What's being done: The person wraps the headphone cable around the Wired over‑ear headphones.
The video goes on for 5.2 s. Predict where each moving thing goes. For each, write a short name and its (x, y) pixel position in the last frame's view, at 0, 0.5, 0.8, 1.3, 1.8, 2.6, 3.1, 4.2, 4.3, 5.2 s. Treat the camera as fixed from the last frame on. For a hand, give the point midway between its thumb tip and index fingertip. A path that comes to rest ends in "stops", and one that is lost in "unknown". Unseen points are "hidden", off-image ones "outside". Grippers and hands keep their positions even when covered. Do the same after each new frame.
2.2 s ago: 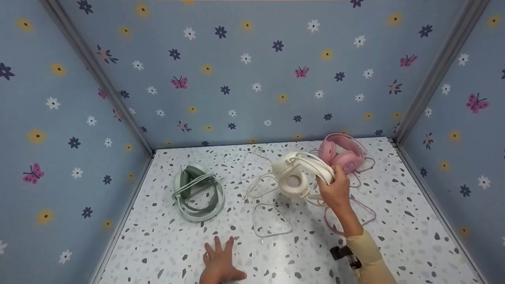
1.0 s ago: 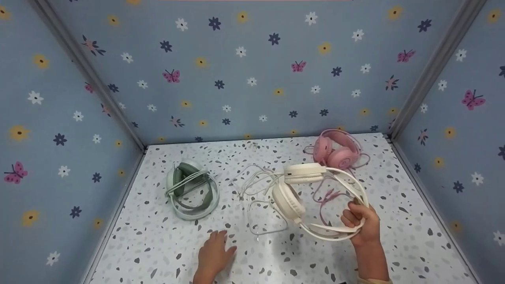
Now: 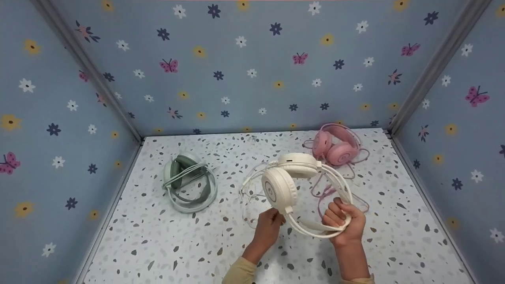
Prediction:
white wired headphones: (303, 192) (316, 179) (320, 175) (329, 166) (328, 172) (313, 217) (308, 222) (335, 160) stops
left hand: (280, 207) (287, 227) (282, 240) (267, 243) (246, 206) (229, 142) (245, 149) (268, 229) (263, 232) (242, 217)
right hand: (336, 204) (340, 198) (340, 187) (346, 176) (349, 170) (324, 193) (333, 189) (366, 164) (367, 159) (363, 158)

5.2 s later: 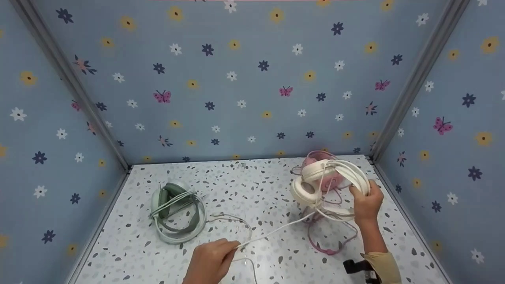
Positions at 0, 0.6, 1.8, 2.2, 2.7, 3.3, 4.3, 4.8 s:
white wired headphones: (325, 186) (314, 202) (305, 219) (304, 224) (300, 232) (301, 233) (297, 251) (296, 205)
left hand: (233, 245) (223, 225) (228, 197) (225, 188) (225, 189) (229, 177) (242, 195) (266, 232)
right hand: (348, 183) (336, 192) (320, 197) (317, 201) (312, 209) (312, 211) (318, 216) (323, 199)

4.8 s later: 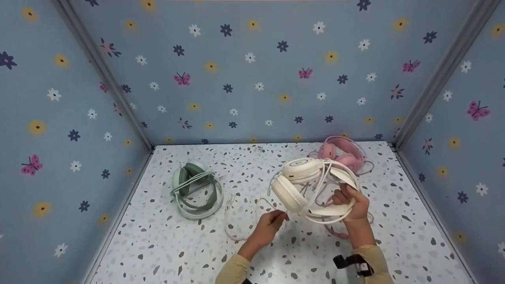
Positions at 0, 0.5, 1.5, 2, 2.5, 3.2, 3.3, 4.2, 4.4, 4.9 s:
white wired headphones: (311, 188) (326, 172) (330, 182) (317, 199) (310, 225) (312, 232) (315, 228) (340, 162) (333, 166) (332, 164)
left hand: (280, 213) (270, 234) (235, 203) (227, 162) (236, 142) (252, 167) (255, 173) (254, 228) (251, 230) (252, 236)
right hand: (339, 183) (354, 173) (350, 169) (329, 178) (318, 197) (333, 194) (335, 191) (367, 168) (360, 165) (360, 163)

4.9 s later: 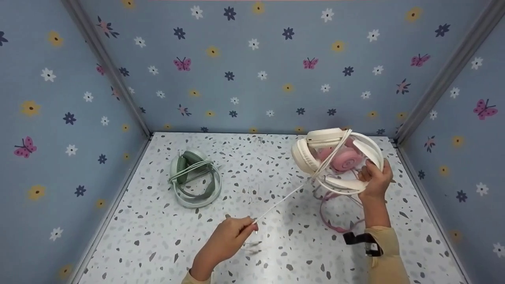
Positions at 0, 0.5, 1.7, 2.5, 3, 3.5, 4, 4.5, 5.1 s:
white wired headphones: (334, 158) (325, 165) (300, 227) (300, 216) (293, 196) (294, 183) (291, 186) stops
left hand: (249, 227) (241, 217) (259, 165) (270, 193) (269, 195) (267, 200) (263, 200) (265, 196) (268, 198)
right hand: (363, 157) (349, 159) (314, 191) (328, 190) (324, 189) (324, 192) (317, 194) (313, 198) (311, 200)

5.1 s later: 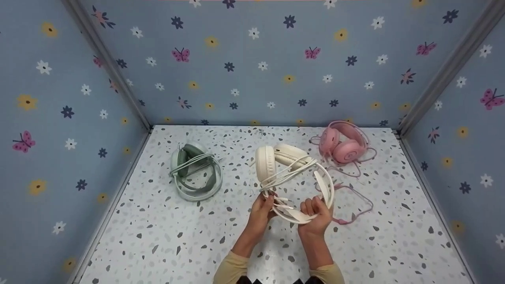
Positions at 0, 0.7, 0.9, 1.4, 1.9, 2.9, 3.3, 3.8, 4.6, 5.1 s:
white wired headphones: (292, 178) (281, 177) (277, 172) (259, 154) (258, 152) (253, 155) stops
left hand: (269, 191) (256, 189) (250, 184) (234, 161) (237, 156) (232, 162) (231, 180) (238, 223) stops
right hand: (313, 193) (294, 191) (290, 193) (282, 211) (285, 218) (286, 220) (285, 221) (284, 221) (352, 154) (352, 150)

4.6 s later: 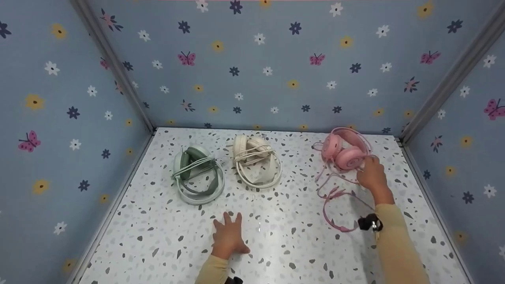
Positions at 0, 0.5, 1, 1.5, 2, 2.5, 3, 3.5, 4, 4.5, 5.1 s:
pink wired headphones: (346, 149) (346, 149) (338, 156) (336, 160) (333, 164) (327, 168) (325, 165) (325, 165) (325, 166) (330, 167) (326, 169)
left hand: (239, 228) (239, 228) (239, 228) (239, 228) (239, 228) (239, 228) (239, 228) (239, 228) (239, 228) (237, 223) (259, 209)
right hand: (355, 161) (355, 157) (334, 162) (331, 176) (331, 184) (316, 193) (318, 187) (321, 178) (334, 171) (349, 169) (353, 173)

